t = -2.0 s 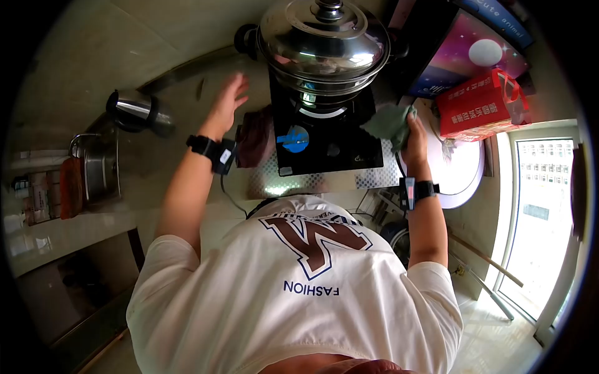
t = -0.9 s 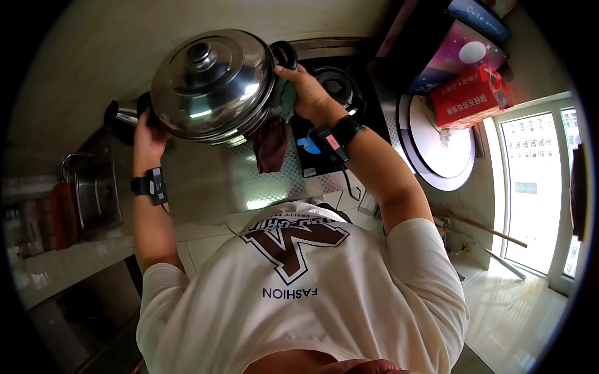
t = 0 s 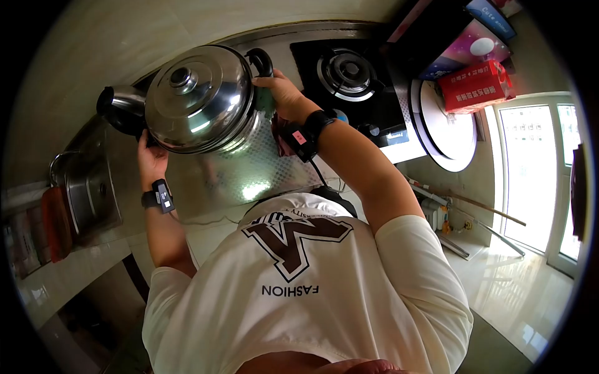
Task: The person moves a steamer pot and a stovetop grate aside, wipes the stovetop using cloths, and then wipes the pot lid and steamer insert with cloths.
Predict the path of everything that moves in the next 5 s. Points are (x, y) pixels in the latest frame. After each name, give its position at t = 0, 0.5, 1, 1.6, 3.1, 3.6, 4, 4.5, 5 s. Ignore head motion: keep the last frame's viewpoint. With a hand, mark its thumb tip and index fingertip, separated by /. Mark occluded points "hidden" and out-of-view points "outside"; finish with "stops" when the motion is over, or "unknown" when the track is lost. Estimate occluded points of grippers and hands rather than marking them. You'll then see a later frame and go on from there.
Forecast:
black ring stove grate: (348, 73) (348, 73) (348, 73) (361, 72) (209, 183) (221, 177) stops
green cloth: (264, 98) (394, 98) (400, 104) stops
dark maroon cloth: (282, 137) (282, 137) (282, 137) (282, 137) (282, 137) (287, 110) (320, 98) (300, 48) (332, 127)
left hand: (144, 131)/(152, 125) (125, 141)/(114, 134) (351, 85)/(326, 78) (359, 92)/(344, 100) (225, 197)/(220, 208) (297, 123)/(298, 114) (330, 106)/(323, 87) (310, 57)/(305, 42) (344, 136)/(342, 113)
right hand: (253, 81)/(256, 70) (399, 98)/(399, 84) (387, 116)/(391, 100) stops

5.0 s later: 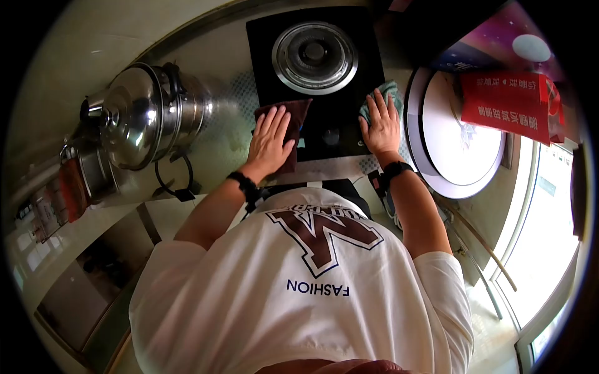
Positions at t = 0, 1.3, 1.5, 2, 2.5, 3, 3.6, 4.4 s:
green cloth: (383, 101) (370, 87) (373, 87) (348, 21) (248, 34) (351, 43) (341, 70) hidden
dark maroon cloth: (285, 126) (286, 108) (282, 105) (273, 99) (273, 97) (271, 98) stops
left hand: (291, 141)/(289, 114) (298, 111)/(290, 87) (296, 111)/(288, 86) (294, 109)/(286, 85) (292, 109)/(286, 86) (291, 108)/(286, 86) (289, 107)/(280, 86) (289, 106)/(279, 86)
right hand: (362, 117)/(370, 96) (357, 112)/(350, 89) (380, 112)/(356, 94) (348, 26)/(347, 10) (267, 34)/(252, 40) (357, 70)/(346, 61) (355, 80)/(340, 80) (313, 20)/(316, 20)

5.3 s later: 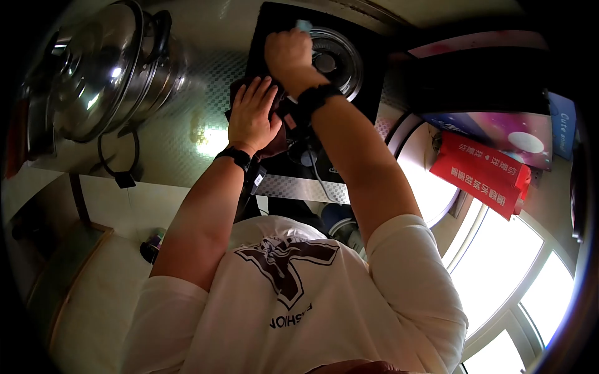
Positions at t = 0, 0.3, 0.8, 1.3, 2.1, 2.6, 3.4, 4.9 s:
green cloth: (303, 27) (298, 91) (319, 108) (286, 156) (312, 139) (377, 134) (338, 153) (354, 132)
dark maroon cloth: (260, 112) (262, 111) (263, 104) (265, 98) (265, 102) stops
right hand: (272, 47)/(277, 47) (308, 114)/(305, 109) (316, 127)/(316, 123) (295, 170)/(297, 162) (310, 165)/(306, 143) (349, 146)/(361, 123) (344, 175)/(338, 156) (349, 158)/(360, 133)

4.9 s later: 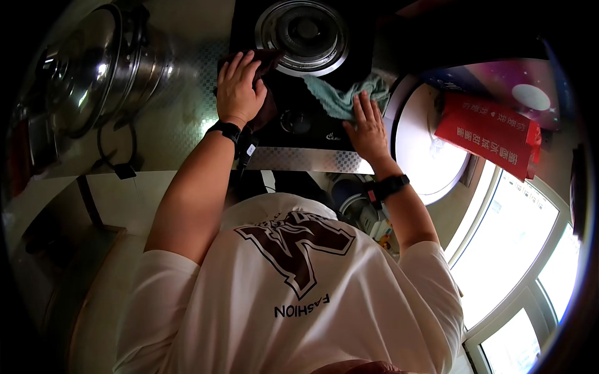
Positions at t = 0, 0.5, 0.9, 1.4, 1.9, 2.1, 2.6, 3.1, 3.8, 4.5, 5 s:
green cloth: (348, 95) (359, 42) (363, 25) (361, 25) (366, 74) stops
dark maroon cloth: (251, 77) (251, 75) (249, 74) (250, 73) (284, 82) (307, 93) (300, 69) (340, 50) (319, 65) (274, 50) (306, 66)
left hand: (257, 79)/(258, 61) (257, 80)/(258, 63) (257, 78)/(257, 61) (258, 79)/(258, 60) (289, 100)/(312, 82) (329, 92)/(347, 78) (302, 81)/(313, 77) (337, 81)/(351, 64) (301, 83)/(323, 76) (259, 57)/(264, 56) (291, 83)/(306, 80)
right hand: (346, 122)/(354, 96) (329, 60)/(344, 38) (350, 43)/(354, 19) (344, 43)/(347, 22) (347, 83)/(365, 67) (352, 86)/(366, 68) stops

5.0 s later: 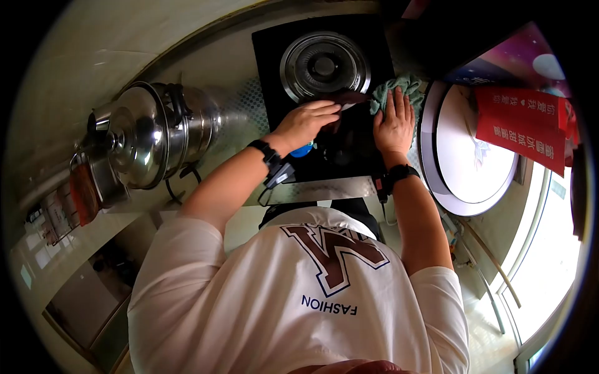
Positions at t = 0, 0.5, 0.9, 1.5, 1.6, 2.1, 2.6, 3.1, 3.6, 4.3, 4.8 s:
dark maroon cloth: (332, 103) (299, 41) (283, 69) (306, 26) (309, 23) (351, 28) (361, 70) (306, 91) (328, 97) (303, 150) (265, 91)
left hand: (323, 122)/(335, 116) (288, 51)/(302, 45) (284, 91)/(287, 69) (295, 43)/(313, 32) (299, 37)/(316, 29) (359, 48)/(358, 44) (367, 100)/(368, 97) (296, 103)/(303, 94) (325, 118)/(335, 114) (293, 184)/(303, 181) (280, 121)/(286, 111)

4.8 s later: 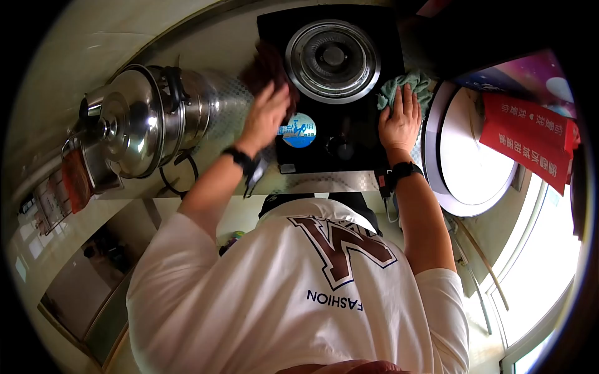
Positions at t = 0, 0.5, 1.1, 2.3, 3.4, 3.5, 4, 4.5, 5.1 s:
green cloth: (404, 91) (404, 89) (405, 91) (387, 35) (356, 8) (367, 9) (355, 14) (372, 10) (390, 105)
dark maroon cloth: (269, 77) (265, 34) (284, 123) (278, 88) (273, 87) stops
left hand: (282, 109)/(289, 99) (282, 53)/(282, 31) (291, 155)/(293, 129) (301, 107)/(286, 79) stops
right hand: (389, 106)/(398, 86) (389, 107)/(398, 86) (388, 107)/(399, 87) (375, 49)/(376, 26) (360, 27)/(345, 12) (367, 26)/(355, 11) (363, 25)/(352, 14) (387, 15)/(367, 3) (390, 126)/(389, 99)

